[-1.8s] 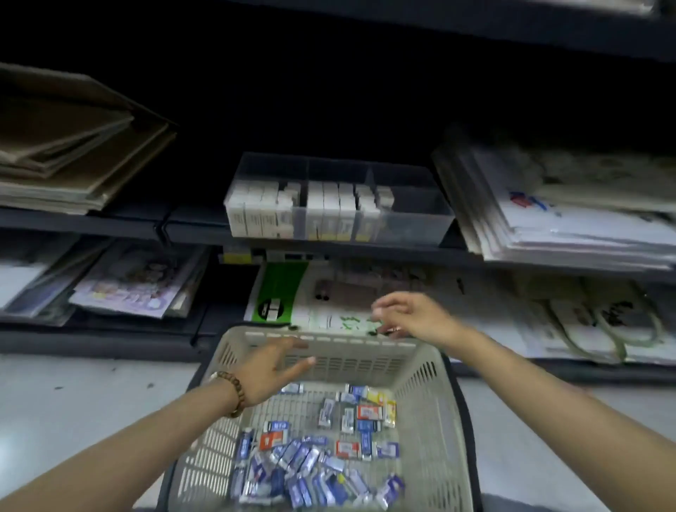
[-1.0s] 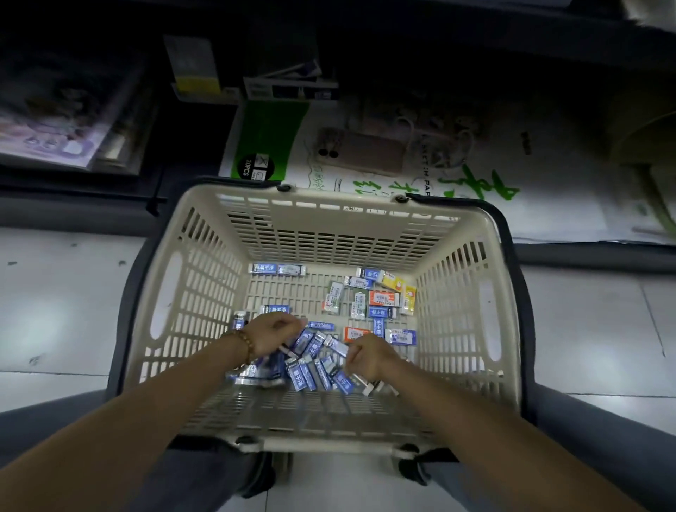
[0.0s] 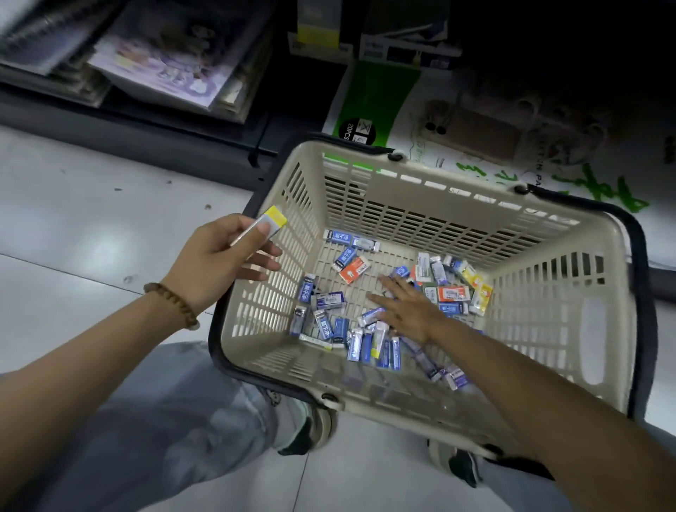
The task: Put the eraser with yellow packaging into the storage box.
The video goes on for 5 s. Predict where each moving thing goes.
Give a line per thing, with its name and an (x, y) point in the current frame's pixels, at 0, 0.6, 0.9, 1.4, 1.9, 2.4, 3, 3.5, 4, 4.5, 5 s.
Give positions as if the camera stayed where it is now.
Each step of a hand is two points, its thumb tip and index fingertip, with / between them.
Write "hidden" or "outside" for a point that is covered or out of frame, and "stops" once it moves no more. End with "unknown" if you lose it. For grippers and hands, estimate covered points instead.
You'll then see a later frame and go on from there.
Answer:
white eraser with yellow end: (261, 227) (271, 224) (267, 221) (293, 231) (345, 243) (333, 243) (399, 211) outside hidden outside outside
white eraser with yellow end: (315, 342) (315, 342) (315, 346) (358, 267) (395, 245) (353, 256) (401, 214) hidden hidden hidden hidden
white eraser with yellow end: hidden hidden hidden hidden (392, 307) (392, 311) (467, 278) hidden hidden hidden hidden
left hand: (268, 221)/(275, 237) (276, 217)/(283, 230) (271, 213)/(279, 225) (300, 225)/(294, 237) (352, 241)/(362, 241) (346, 242)/(350, 248) (410, 197)/(414, 212) unknown
right hand: (376, 314)/(367, 292) (309, 335)/(332, 348) (300, 345)/(303, 339) (353, 248)/(336, 257) (393, 235)/(389, 228) (389, 296)/(385, 301) (473, 270)/(472, 256) unknown

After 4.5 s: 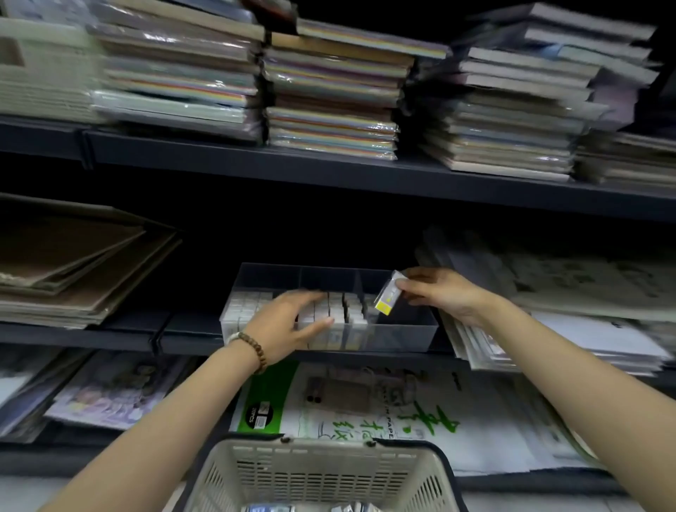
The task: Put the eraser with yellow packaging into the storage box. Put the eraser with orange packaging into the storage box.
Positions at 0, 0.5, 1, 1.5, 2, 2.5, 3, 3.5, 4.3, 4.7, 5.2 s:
white eraser with yellow end: (390, 292) (383, 304) (375, 324) (361, 325) stops
left hand: (333, 320)/(324, 289) (332, 328)/(326, 300) (333, 332)/(326, 301) (314, 333)/(313, 303) (314, 354)/(314, 320) (297, 511)/(293, 492) outside outside (311, 498)/outside (304, 508)/outside (312, 502)/outside
right hand: (395, 282)/(396, 278) (388, 296)/(387, 285) (375, 313)/(383, 300) (357, 314)/(371, 307) (382, 310)/(378, 309) (364, 507)/(364, 511) outside outside outside outside outside

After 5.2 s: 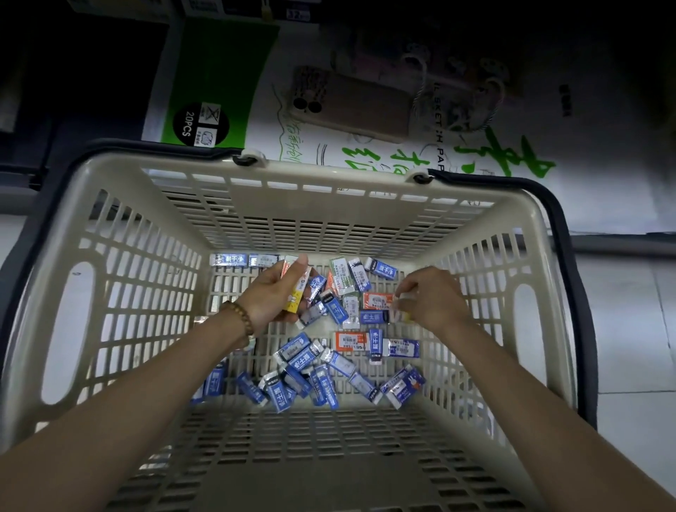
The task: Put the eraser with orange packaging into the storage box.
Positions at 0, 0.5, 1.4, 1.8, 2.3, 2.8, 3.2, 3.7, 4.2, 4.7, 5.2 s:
yellow-wrapped eraser: (299, 289) (299, 272) (302, 274) (351, 215) hidden hidden hidden outside hidden hidden hidden
yellow-wrapped eraser: (407, 306) (327, 283) (315, 277) hidden hidden hidden hidden hidden hidden hidden hidden
orange-wrapped eraser: (377, 301) (377, 295) (377, 284) (381, 246) hidden hidden hidden outside hidden hidden hidden
left hand: (308, 256)/(315, 276) (327, 269)/(328, 264) (323, 261)/(309, 262) (399, 267)/(391, 227) unknown
right hand: (393, 302)/(395, 294) (345, 280)/(334, 278) (386, 270)/(389, 265) (394, 199)/(388, 185) unknown

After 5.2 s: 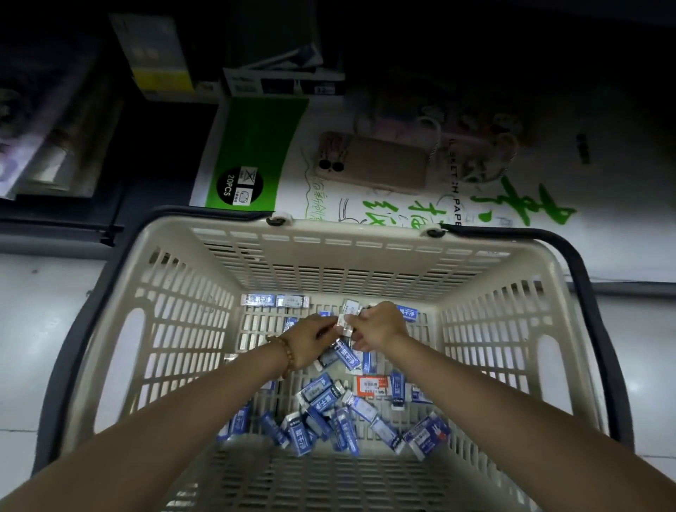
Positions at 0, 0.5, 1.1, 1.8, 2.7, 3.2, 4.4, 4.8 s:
orange-wrapped eraser: (372, 385) (372, 385) (372, 385) (372, 385) (372, 385) (364, 408) hidden hidden
bunch of green and orange erasers: (348, 316) (337, 311) (326, 319) (303, 318) (317, 313) (311, 312) hidden hidden
left hand: (342, 325)/(342, 331) (344, 317)/(333, 316) (316, 279)/(336, 317) (307, 283)/(322, 313) (341, 314)/(338, 314) (326, 294)/(326, 304) unknown
right hand: (344, 316)/(353, 330) (347, 320)/(345, 317) (353, 310)/(342, 303) (348, 386)/(355, 370) (363, 310)/(353, 313) (359, 415)/(361, 397) unknown

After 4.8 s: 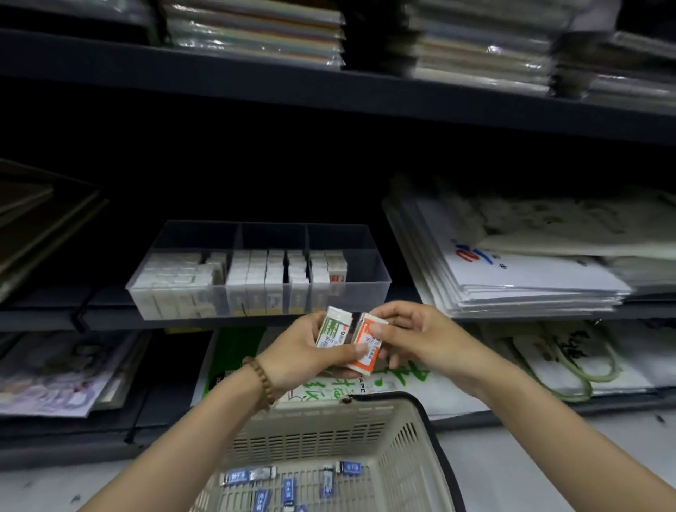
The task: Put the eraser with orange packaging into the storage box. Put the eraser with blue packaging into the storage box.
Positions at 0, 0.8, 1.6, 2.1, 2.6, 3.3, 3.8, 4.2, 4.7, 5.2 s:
orange-wrapped eraser: (365, 344) (339, 280) (339, 290) stops
bunch of green and orange erasers: (334, 330) (302, 294) (350, 257) (360, 263) (354, 265) stops
left hand: (366, 346)/(362, 331) (314, 286)/(314, 284) (362, 257)/(353, 249) (326, 281)/(318, 248) (329, 287)/(321, 248) (294, 414)/(299, 377) outside outside outside (304, 503)/(312, 502)
right hand: (366, 329)/(361, 323) (337, 273)/(337, 259) (358, 247)/(348, 239) (359, 260)/(355, 244) (349, 258)/(353, 249) (374, 401)/(365, 390) outside outside outside (322, 502)/(318, 506)

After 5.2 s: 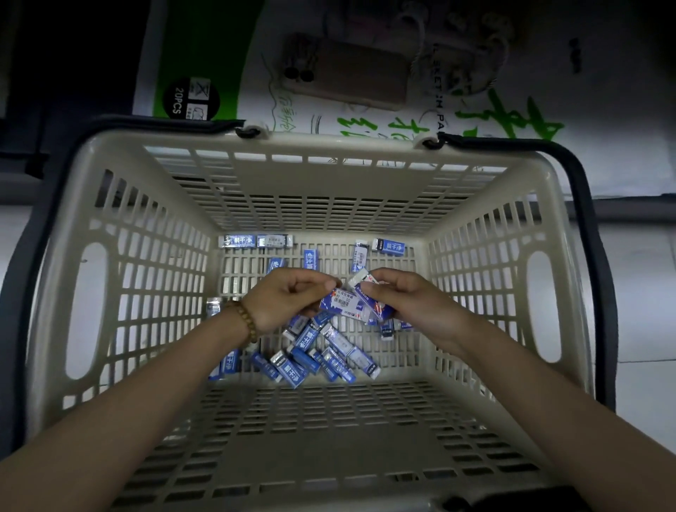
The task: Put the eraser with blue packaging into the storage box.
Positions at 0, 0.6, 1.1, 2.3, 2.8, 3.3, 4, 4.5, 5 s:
dark blue-wrapped eraser: (356, 300) (334, 286) (305, 262) (605, 24) hidden hidden hidden outside outside
dark blue-wrapped eraser: hidden hidden (407, 323) outside hidden hidden hidden hidden hidden
left hand: (333, 284)/(343, 282) (344, 286)/(351, 274) (316, 260)/(314, 253) unknown
right hand: (359, 285)/(352, 288) (356, 278)/(346, 277) (398, 343)/(399, 315) unknown

